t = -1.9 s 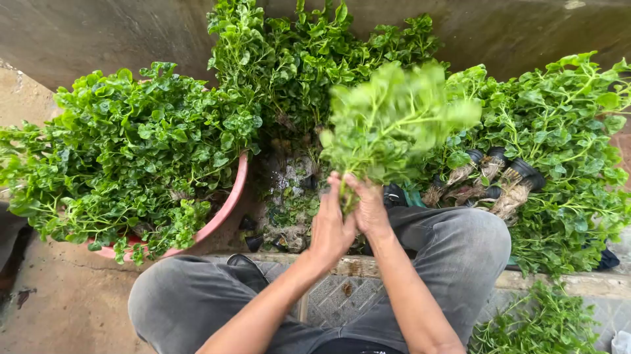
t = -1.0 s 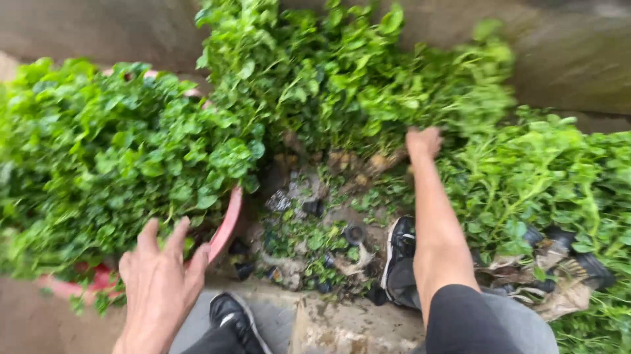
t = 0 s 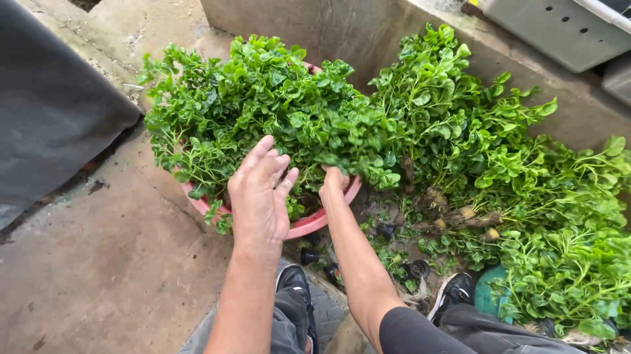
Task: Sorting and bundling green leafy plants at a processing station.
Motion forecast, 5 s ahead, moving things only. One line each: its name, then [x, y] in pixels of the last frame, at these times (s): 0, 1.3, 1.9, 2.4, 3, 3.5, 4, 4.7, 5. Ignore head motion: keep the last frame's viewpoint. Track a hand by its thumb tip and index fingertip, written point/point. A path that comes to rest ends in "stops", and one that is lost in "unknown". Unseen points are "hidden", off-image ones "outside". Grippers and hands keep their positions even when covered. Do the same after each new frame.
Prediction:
leafy green watercress plant: [345, 143] [422, 192] [479, 202] [520, 229] [456, 207] [462, 222] [457, 197] [463, 188] [463, 218]
small black net pot: hidden [394, 272] [440, 285] [471, 294] [439, 271] [456, 289] [442, 274] [430, 267] hidden
left hand: [276, 159]/[270, 138] [421, 300]/[420, 273] [452, 275]/[453, 263] [482, 310]/[487, 266] [438, 243]/[433, 245] [461, 270]/[454, 246] [444, 259]/[447, 226] [445, 252]/[445, 246] [427, 256]/[438, 251]
right hand: [323, 165]/[339, 166] [414, 270]/[406, 255] [469, 279]/[485, 260] [498, 266]/[498, 246] [536, 273]/[565, 263] [536, 271]/[540, 270] [460, 271]/[465, 260] [497, 296]/[531, 276] [514, 277]/[514, 277]

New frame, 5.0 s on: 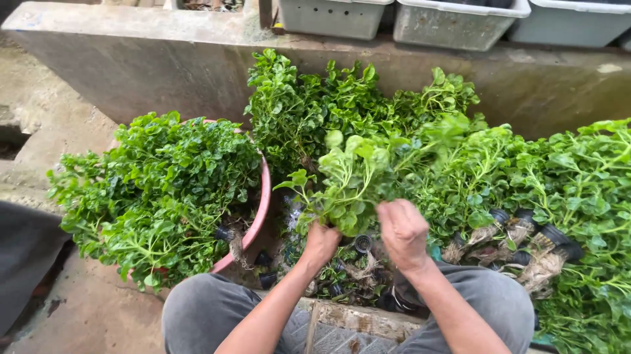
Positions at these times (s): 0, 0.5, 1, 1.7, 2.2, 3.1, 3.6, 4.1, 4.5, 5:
leafy green watercress plant: [355, 182] [332, 169] [365, 188] [341, 181] [317, 163] [277, 175] [295, 178] [283, 180] [369, 202] [420, 124]
left hand: [343, 226]/[349, 218] [335, 225]/[339, 227] [334, 225]/[339, 217] [338, 227]/[339, 221] [326, 201]/[323, 190] [318, 186]/[318, 183] [322, 199]/[322, 202] [316, 204]/[317, 202] [361, 259]/[343, 220] [123, 217]/[83, 200]
right hand: [383, 207]/[383, 207] [382, 214]/[388, 201] [409, 201]/[403, 201] [376, 224]/[380, 211] [335, 250]/[353, 252] [340, 229]/[346, 224] [335, 263]/[341, 277] [358, 272]/[367, 280] [367, 214]/[374, 200] [386, 147]/[417, 127]

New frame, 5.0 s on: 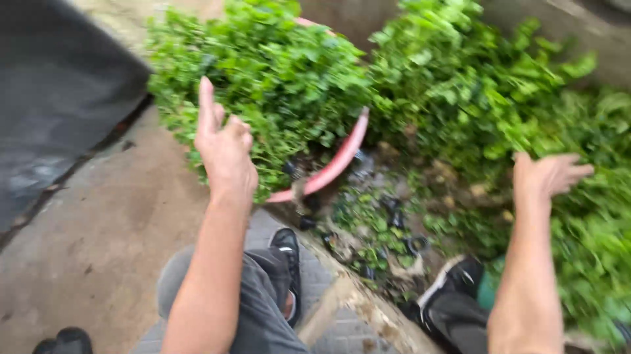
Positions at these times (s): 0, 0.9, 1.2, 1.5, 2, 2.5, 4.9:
long-stemmed watercress plant in black net pot: [251, 143] [291, 129] [355, 117] [329, 135] [386, 210] [289, 162] [597, 174]
left hand: [228, 113]/[197, 76] [242, 131]/[256, 125] [323, 221]/[314, 192] [307, 173]/[297, 161] [380, 217]/[388, 224] [317, 169]/[326, 144] [465, 195]/[468, 200]
right hand: [522, 155]/[582, 152] [329, 173]/[334, 170] [368, 180]/[356, 172] [370, 153]/[349, 155] [393, 259]/[394, 234] [326, 246]/[336, 223] outside

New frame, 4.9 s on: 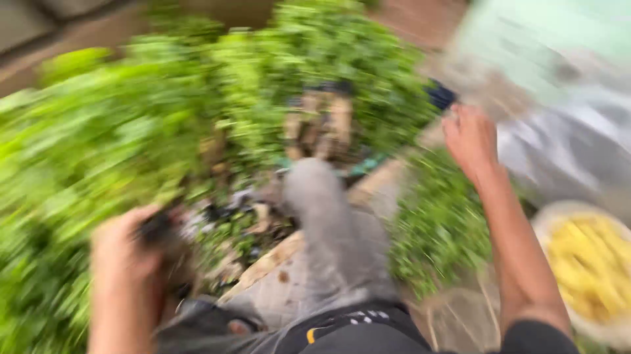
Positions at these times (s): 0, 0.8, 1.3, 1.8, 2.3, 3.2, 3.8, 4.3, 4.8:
long-stemmed watercress plant in black net pot: [113, 148] [102, 203] [117, 204] [111, 191] [109, 197] [129, 184] [115, 193] [133, 176] [117, 185]
left hand: [143, 220]/[161, 213] [157, 243]/[178, 234] [144, 246]/[164, 230] [155, 243]/[174, 253] [131, 250]/[162, 238] [147, 242]/[178, 239] [148, 244]/[178, 246] [162, 243]/[199, 235] [138, 245]/[179, 233]
right hand: [444, 131]/[453, 121] [134, 235]/[117, 224] [141, 208]/[143, 202] [162, 245]/[153, 239] [169, 226]/[177, 221] [159, 237]/[154, 237] [173, 228]/[172, 222] [171, 235]/[157, 224] [185, 228]/[179, 230]

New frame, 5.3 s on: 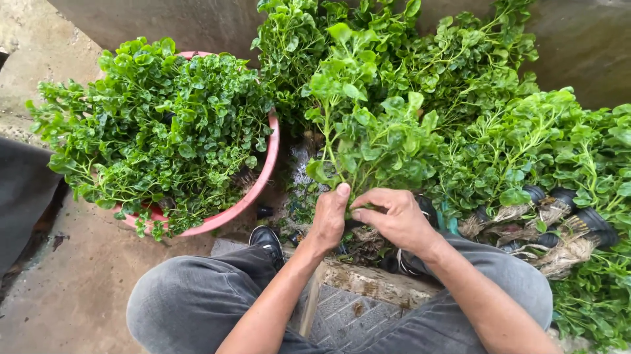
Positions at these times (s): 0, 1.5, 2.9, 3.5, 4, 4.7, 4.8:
long-stemmed watercress plant in black net pot: [367, 128] [401, 145] [372, 126] [386, 129] [383, 134] [381, 140] [386, 134]
left hand: [343, 187]/[343, 207] [374, 205]/[358, 164] [372, 210]/[371, 186] [388, 222]/[377, 189] [390, 232]/[382, 200] [392, 227]/[382, 198] [396, 230]/[385, 199]
right hand: [357, 216]/[360, 203] [370, 193]/[367, 177] [389, 207]/[387, 200] [392, 201]/[392, 195] [428, 184]/[434, 173] [469, 179]/[473, 181] [423, 196]/[425, 191]

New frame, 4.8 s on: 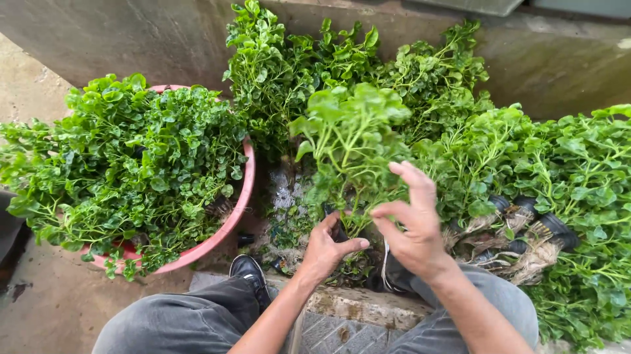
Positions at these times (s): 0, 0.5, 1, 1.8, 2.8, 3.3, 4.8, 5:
long-stemmed watercress plant in black net pot: [350, 152] [360, 160] [351, 156] [331, 159] [336, 161] [354, 150] [286, 162] [295, 142]
left hand: [367, 245]/[355, 215] [369, 253]/[364, 225] [356, 243]/[354, 219] [360, 233]/[343, 215] [339, 224]/[335, 206] [337, 221]/[345, 204] [341, 208]/[348, 198] [341, 196]/[348, 196]
right hand: [383, 209]/[385, 205] [384, 203]/[385, 190] [397, 202]/[401, 194] [371, 214]/[367, 205] [400, 226]/[392, 217] [389, 211]/[389, 203] [329, 228]/[336, 220] [331, 220]/[337, 223]

